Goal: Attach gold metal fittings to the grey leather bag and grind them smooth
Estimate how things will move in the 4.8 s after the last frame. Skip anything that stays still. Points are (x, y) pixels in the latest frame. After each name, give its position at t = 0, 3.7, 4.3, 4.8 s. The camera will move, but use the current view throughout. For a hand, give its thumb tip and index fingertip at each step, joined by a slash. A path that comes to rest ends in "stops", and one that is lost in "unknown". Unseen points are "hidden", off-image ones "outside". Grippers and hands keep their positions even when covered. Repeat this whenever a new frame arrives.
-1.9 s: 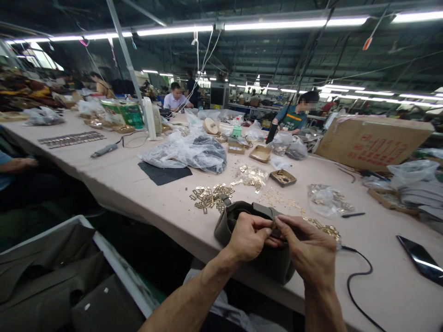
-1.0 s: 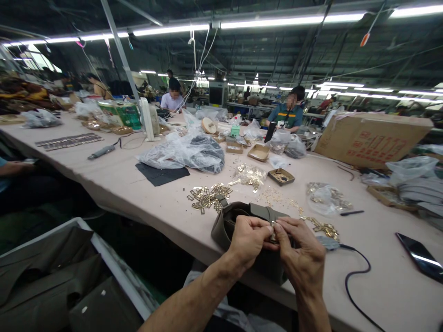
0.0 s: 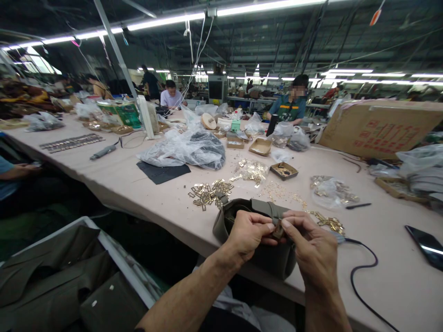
grey leather bag: (254, 235) hidden hidden (255, 225)

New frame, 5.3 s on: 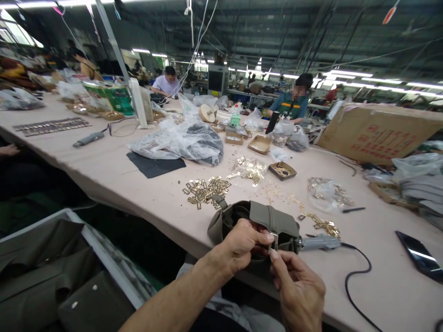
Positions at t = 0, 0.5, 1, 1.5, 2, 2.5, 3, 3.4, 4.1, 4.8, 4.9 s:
grey leather bag: (255, 231) (255, 231) (255, 232) (254, 233) (254, 244) (254, 245) (255, 244) (256, 240) (264, 237) (258, 237) (249, 234)
gold metal fitting: (274, 241) (273, 241) (274, 243) (269, 251) (295, 224) (285, 217) (283, 213) (283, 211) (288, 209) (278, 212) (271, 208)
left hand: (279, 242)/(268, 237) (276, 241)/(265, 237) (280, 243)/(272, 234) (278, 240)/(271, 233) (273, 229)/(266, 236) (286, 220)/(283, 215) (282, 218)/(281, 211) (288, 220)/(286, 212) (287, 217)/(286, 214) (276, 220)/(275, 216) (274, 217)/(273, 214)
right hand: (272, 250)/(270, 259) (271, 250)/(269, 261) (272, 252)/(271, 261) (270, 260)/(270, 248) (295, 225)/(291, 226) (292, 212)/(285, 214) (288, 207)/(283, 214) (288, 205)/(286, 218) (287, 200)/(287, 218) (274, 205)/(275, 218) (274, 202)/(274, 217)

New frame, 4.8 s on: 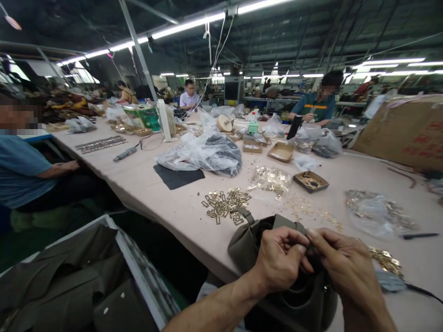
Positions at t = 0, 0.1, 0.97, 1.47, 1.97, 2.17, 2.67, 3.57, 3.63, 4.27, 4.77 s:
grey leather bag: (284, 267) (272, 262) hidden hidden hidden (276, 263) (293, 278) (299, 283) (300, 283) (303, 284) (303, 281)
gold metal fitting: (307, 238) (298, 231) hidden hidden hidden (291, 233) (313, 240) (317, 240) (317, 242) (320, 242) (321, 240)
left hand: (306, 248)/(304, 242) (303, 244)/(302, 240) (209, 221)/(212, 219) (214, 221)/(214, 219) (217, 218)/(216, 220) (243, 224)/(241, 228) (307, 249)/(320, 260) (310, 253)/(331, 251) (307, 253)/(330, 251) (316, 251)/(328, 258) (321, 247)/(329, 248)

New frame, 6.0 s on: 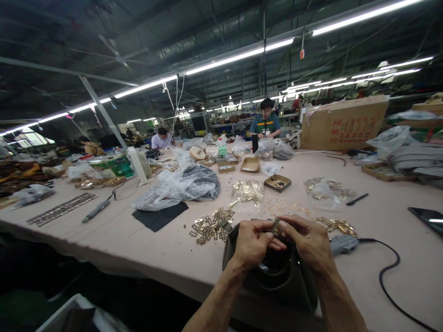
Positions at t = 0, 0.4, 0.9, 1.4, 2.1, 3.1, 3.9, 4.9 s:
left hand: (282, 233)/(284, 226) (279, 234)/(283, 226) (278, 233)/(282, 226) (277, 232)/(281, 225) (277, 231)/(279, 224) (280, 231)/(279, 225) (283, 233)/(282, 233) (275, 236)/(275, 236)
right hand: (280, 222)/(277, 218) (278, 222)/(276, 217) (277, 221)/(275, 216) (277, 223)/(274, 217) (276, 224)/(271, 220) (277, 226)/(272, 222) (276, 228)/(277, 235) unknown

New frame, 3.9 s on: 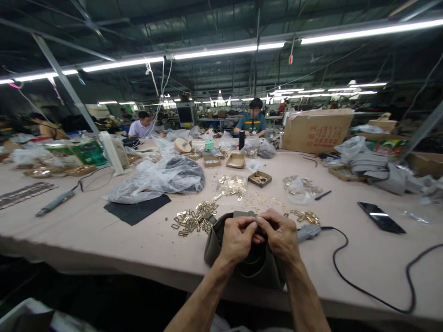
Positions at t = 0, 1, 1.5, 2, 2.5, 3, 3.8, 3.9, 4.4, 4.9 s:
grey leather bag: (244, 251) (245, 247) (247, 242) (251, 239) (254, 239) stops
grey corded rotary tool: (307, 232) hidden hidden (307, 201) stops

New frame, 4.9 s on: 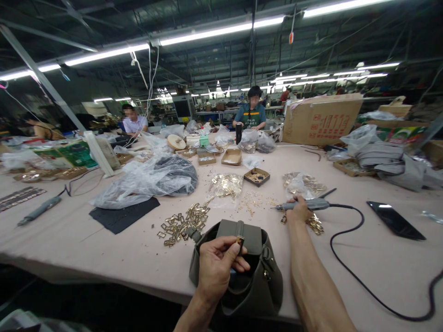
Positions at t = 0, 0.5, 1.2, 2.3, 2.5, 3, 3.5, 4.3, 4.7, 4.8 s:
grey leather bag: (237, 270) (237, 271) (227, 278) (220, 284) (220, 282) (224, 282) (229, 280) (234, 278) (238, 271) (238, 270)
grey corded rotary tool: (305, 205) (306, 204) (318, 246) (303, 310) (298, 301) (331, 247) (335, 228) (311, 212) stops
gold metal fitting: (240, 243) (240, 242) (239, 240) (239, 245) (239, 246) (242, 242) (240, 236) (244, 240) (240, 234) (240, 233)
left hand: (242, 242)/(243, 242) (243, 242)/(243, 242) (240, 243)/(244, 245) (237, 250)/(245, 257) (238, 251)/(245, 259) (239, 246)/(246, 244) (243, 244)/(244, 230) (249, 243)/(252, 233) (247, 238)/(247, 232) (248, 239)/(248, 233)
right hand: (300, 194)/(299, 196) (300, 194)/(299, 196) (327, 231)/(327, 234) (243, 262)/(246, 274) (237, 263)/(242, 272) (340, 235)/(339, 242) (329, 218)/(328, 215) (308, 197)/(305, 200) stops

